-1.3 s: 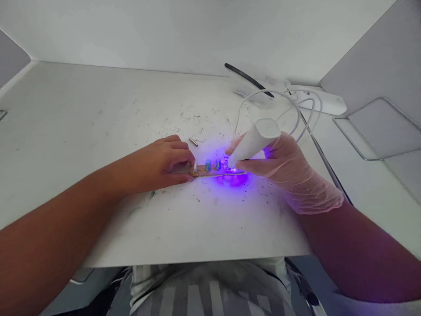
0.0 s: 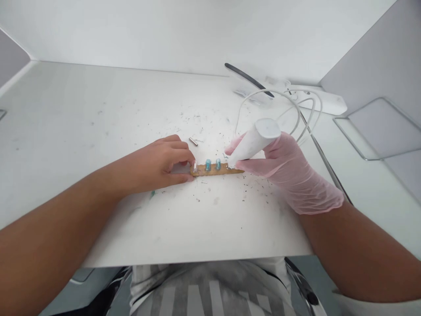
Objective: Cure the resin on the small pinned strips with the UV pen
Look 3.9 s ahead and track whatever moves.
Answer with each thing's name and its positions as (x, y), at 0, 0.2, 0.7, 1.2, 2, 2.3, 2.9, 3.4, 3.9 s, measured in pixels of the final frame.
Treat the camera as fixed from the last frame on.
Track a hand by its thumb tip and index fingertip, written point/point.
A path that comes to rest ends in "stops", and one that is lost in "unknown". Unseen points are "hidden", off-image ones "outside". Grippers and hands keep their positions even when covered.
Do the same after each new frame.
left hand: (191, 175)/(189, 174) (192, 176)/(189, 174) (192, 176)/(190, 174) (192, 175)/(189, 174) (192, 176)/(189, 175) (192, 176)/(189, 174) (191, 175)/(188, 174) (193, 176)/(190, 174) (200, 178)/(198, 175)

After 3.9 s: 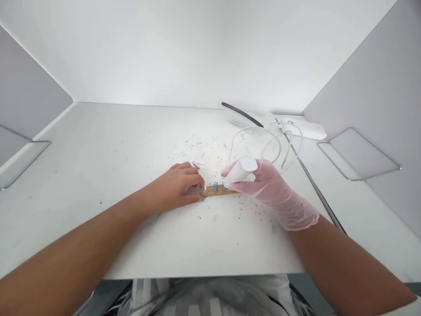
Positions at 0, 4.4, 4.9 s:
left hand: (202, 197)/(200, 194) (229, 233)/(234, 253) (169, 156)/(167, 156)

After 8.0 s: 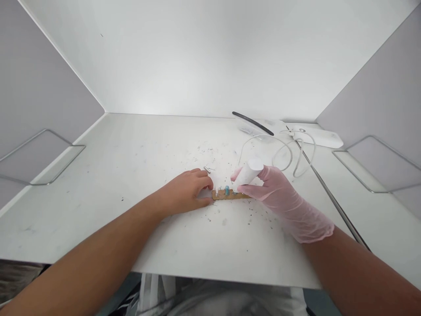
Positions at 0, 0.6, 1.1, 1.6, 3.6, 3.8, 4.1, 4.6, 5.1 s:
left hand: (209, 199)/(209, 194) (211, 199)/(209, 194) (204, 192)/(206, 190) (194, 185)/(202, 187) unknown

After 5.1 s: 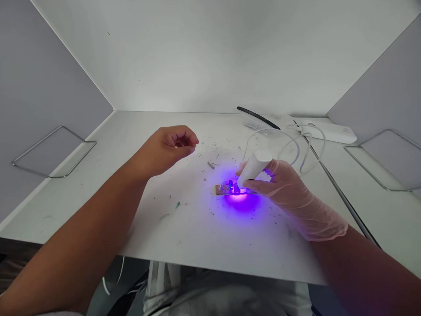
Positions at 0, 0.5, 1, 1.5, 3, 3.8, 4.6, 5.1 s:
left hand: (191, 151)/(192, 151) (189, 164)/(194, 167) (193, 166)/(190, 170) (192, 170)/(191, 174) (186, 174)/(185, 175) stops
right hand: (240, 181)/(239, 175) (240, 183)/(242, 180) (240, 183)/(240, 178) (241, 183)/(242, 180) (242, 182)/(242, 179) (241, 183)/(243, 180) (241, 183)/(244, 183) (242, 183)/(242, 179)

